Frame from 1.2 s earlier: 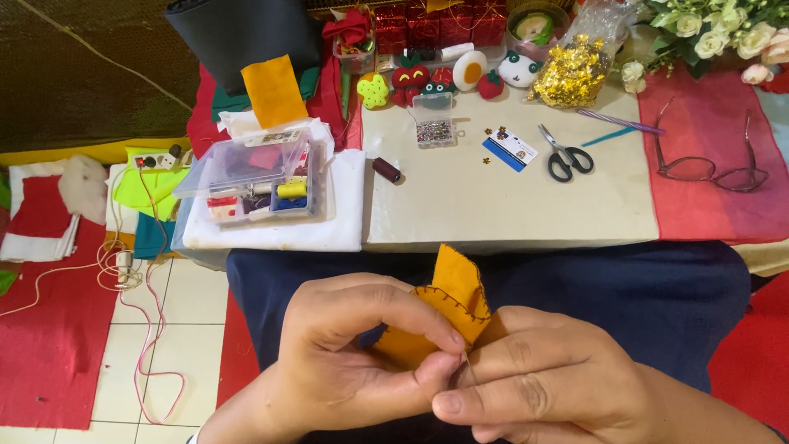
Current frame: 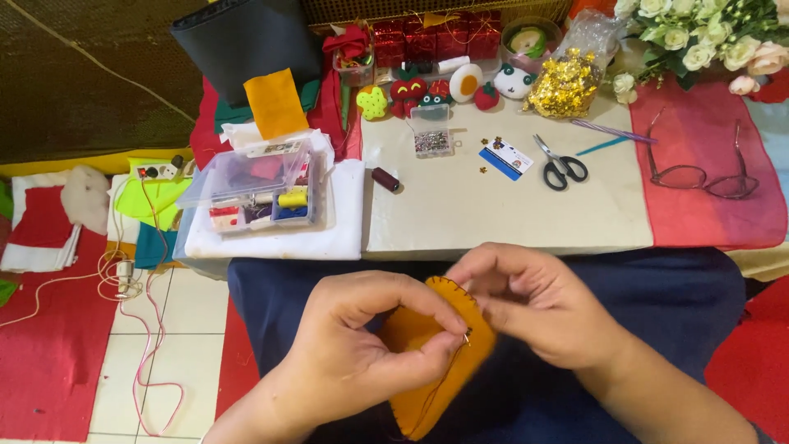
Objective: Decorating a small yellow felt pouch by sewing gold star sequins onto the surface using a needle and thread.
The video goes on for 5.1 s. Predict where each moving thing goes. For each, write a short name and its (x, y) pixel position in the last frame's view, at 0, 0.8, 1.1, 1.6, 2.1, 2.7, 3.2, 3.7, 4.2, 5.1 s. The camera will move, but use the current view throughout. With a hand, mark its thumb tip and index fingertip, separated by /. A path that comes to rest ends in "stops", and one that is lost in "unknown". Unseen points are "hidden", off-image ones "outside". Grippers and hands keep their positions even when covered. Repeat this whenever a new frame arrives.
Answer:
sewing needle with dark thread: (466, 338) hidden hidden (614, 172) hidden hidden hidden hidden hidden hidden
gold star sequin: (467, 334) (467, 340) (467, 344) (465, 346) (468, 351) (466, 355) (467, 359) (465, 373) (461, 372) (453, 369)
left hand: (457, 336)/(457, 331) (455, 342)/(458, 334) (457, 347)/(456, 338) (456, 350)/(455, 337) (457, 355)/(456, 342) (457, 359)/(455, 345) (459, 362)/(454, 349) (458, 387)/(459, 353) (446, 372)/(444, 371) (438, 370)/(438, 369)
right hand: (473, 302)/(445, 280) (473, 308)/(463, 306) (517, 273)/(517, 266) (627, 167)/(627, 162) (703, 149)/(704, 153) (770, 144)/(750, 157) (769, 172)/(765, 185) (768, 176)/(768, 191) (755, 178)/(750, 189) (757, 174)/(747, 189)

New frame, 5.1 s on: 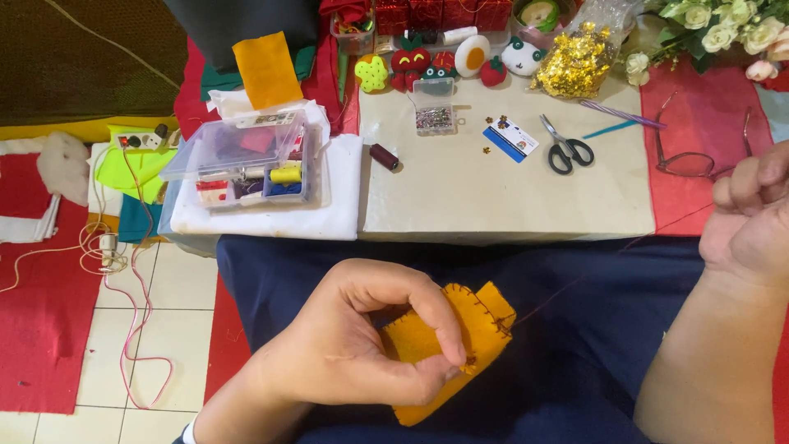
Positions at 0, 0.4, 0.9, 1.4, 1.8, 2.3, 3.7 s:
yellow felt pouch: (443, 352) (441, 347) (441, 347) (445, 326) (452, 325) (455, 332) (449, 362)
gold star sequin: (470, 361) (467, 363) (465, 362) (475, 328) (482, 305) (486, 306) (490, 355)
left hand: (453, 360)/(455, 361) (453, 362)/(451, 362) (446, 360)/(447, 361) (464, 300)/(462, 293) (471, 304)/(461, 270) (473, 305)/(439, 286) (482, 358)/(482, 341)
right hand: (781, 162)/(769, 177) (788, 152)/(767, 177) (776, 146)/(757, 179) (568, 205)/(543, 200) (507, 283)/(507, 289) (534, 283)/(510, 280) (505, 334)/(502, 333)

